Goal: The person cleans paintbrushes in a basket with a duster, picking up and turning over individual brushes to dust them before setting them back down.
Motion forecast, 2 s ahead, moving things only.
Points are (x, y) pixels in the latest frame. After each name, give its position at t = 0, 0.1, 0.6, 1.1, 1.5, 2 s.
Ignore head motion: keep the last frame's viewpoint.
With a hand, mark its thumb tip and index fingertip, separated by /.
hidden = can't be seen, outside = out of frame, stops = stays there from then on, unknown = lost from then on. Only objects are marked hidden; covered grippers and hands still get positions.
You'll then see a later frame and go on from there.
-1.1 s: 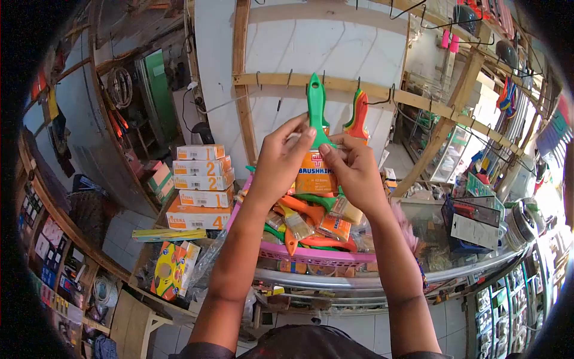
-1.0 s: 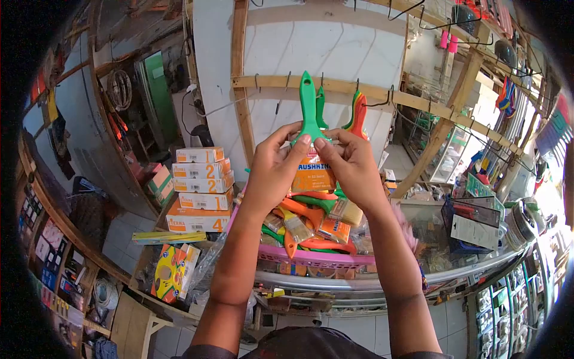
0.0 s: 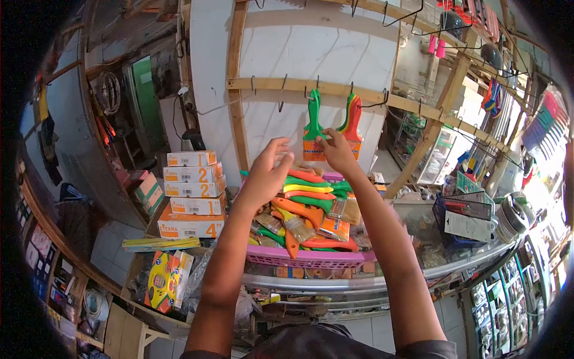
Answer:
green-handled paintbrush in orange sleeve: (340, 187) (340, 187) (340, 187) (351, 187) (391, 189) (354, 205)
left hand: (291, 156)/(289, 141) (284, 163)/(282, 150) (272, 203)/(275, 187) (303, 218)/(309, 204) (342, 220)/(343, 205) (340, 227)/(340, 208)
right hand: (317, 138)/(320, 133) (316, 135)/(319, 132) (329, 149)/(326, 145) (357, 198)/(350, 181) (381, 205)/(384, 188) (406, 231)/(406, 220)

